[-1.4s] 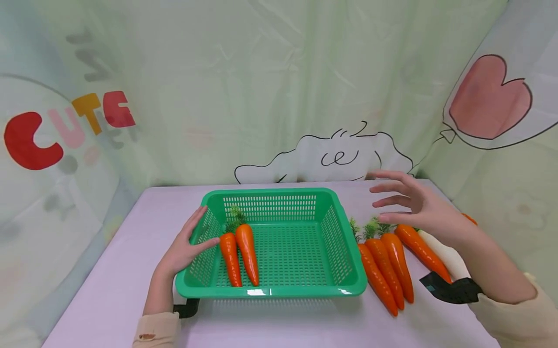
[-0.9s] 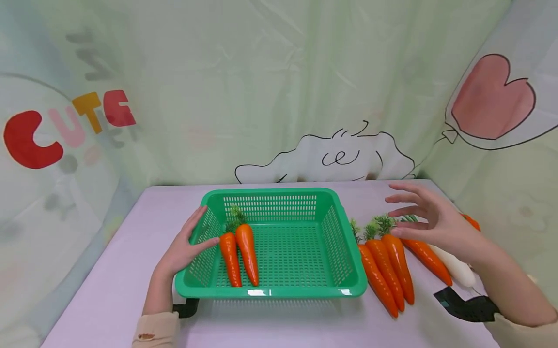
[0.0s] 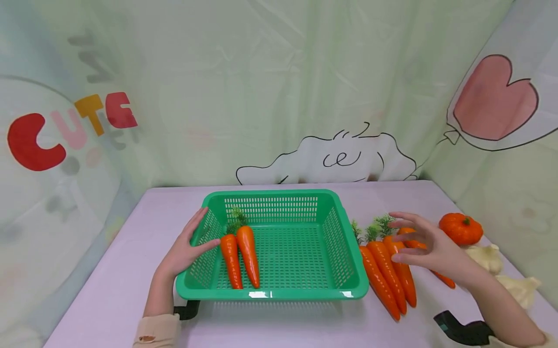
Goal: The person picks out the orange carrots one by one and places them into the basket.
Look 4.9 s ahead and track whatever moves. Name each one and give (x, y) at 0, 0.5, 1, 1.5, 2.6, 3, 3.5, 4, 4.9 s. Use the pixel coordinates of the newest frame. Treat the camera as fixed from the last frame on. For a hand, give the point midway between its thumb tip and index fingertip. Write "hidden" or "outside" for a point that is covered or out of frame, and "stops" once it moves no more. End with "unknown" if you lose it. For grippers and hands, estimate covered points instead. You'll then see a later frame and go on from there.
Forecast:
orange carrot: (378, 280) (378, 280) (378, 280) (375, 284) (378, 278) (379, 271) (376, 264) (365, 254) (331, 230)
right hand: (402, 233) (389, 247) (383, 257) (370, 262) (379, 255) (384, 247) (382, 240) (370, 230) (337, 209)

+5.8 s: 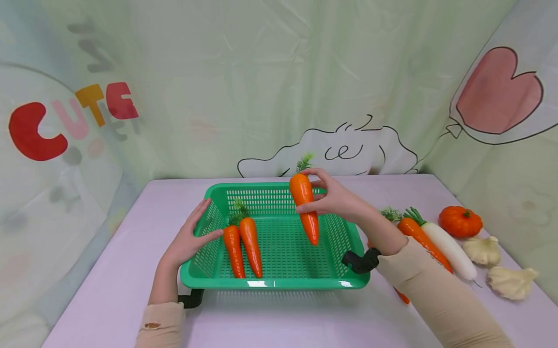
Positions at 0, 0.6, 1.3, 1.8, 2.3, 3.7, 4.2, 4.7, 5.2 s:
orange carrot: (306, 207) (285, 208) (271, 222) (268, 229) (268, 237) (265, 247) stops
right hand: (312, 190) (291, 193) (276, 208) (274, 216) (273, 225) (281, 223) (285, 215) (293, 210) (310, 206)

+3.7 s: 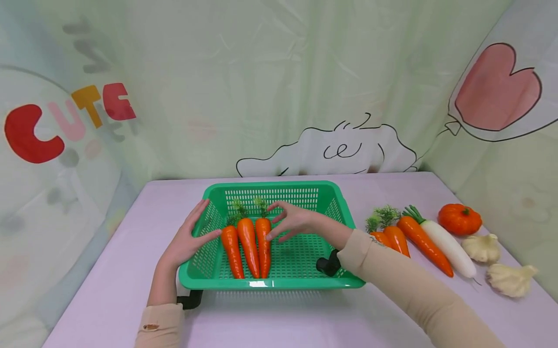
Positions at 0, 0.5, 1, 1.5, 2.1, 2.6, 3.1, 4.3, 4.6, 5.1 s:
right hand: (279, 223) (283, 215) (291, 210) (308, 205) (345, 209) (362, 211) (376, 210) (387, 220) (387, 224) (384, 232)

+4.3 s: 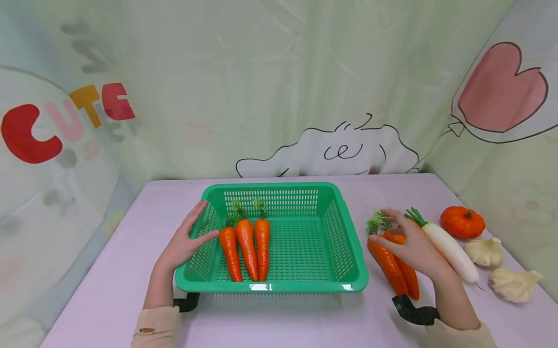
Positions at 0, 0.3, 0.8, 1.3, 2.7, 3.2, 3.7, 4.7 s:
orange carrot: (390, 268) (390, 268) (385, 268) (378, 266) (377, 249) (379, 247) (375, 249) (355, 249)
right hand: (388, 222) (388, 227) (385, 235) (376, 245) (384, 227) (386, 223) (383, 224) (359, 223)

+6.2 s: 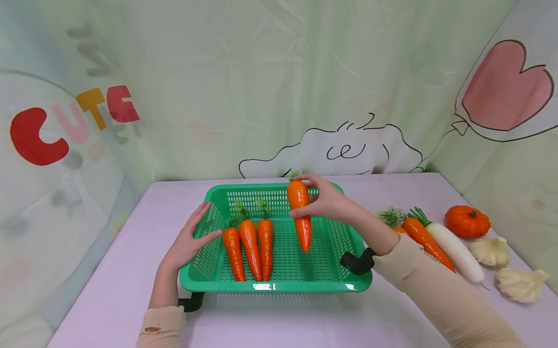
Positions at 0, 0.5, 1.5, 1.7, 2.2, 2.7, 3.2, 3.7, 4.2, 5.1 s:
orange carrot: (301, 214) (287, 213) (284, 230) (284, 234) (284, 240) (283, 246) stops
right hand: (304, 196) (293, 197) (289, 215) (290, 220) (290, 226) (288, 228) (290, 220) (294, 213) (302, 210) (346, 209)

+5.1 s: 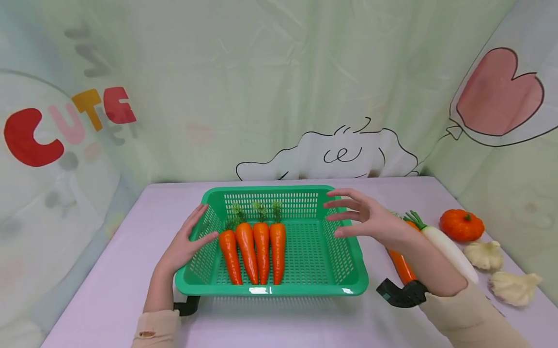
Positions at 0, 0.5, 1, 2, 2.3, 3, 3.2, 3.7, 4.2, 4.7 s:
right hand: (342, 212) (371, 210) (396, 208) (415, 221) (416, 225) (412, 234) (410, 237) (402, 245) (399, 249) (400, 250)

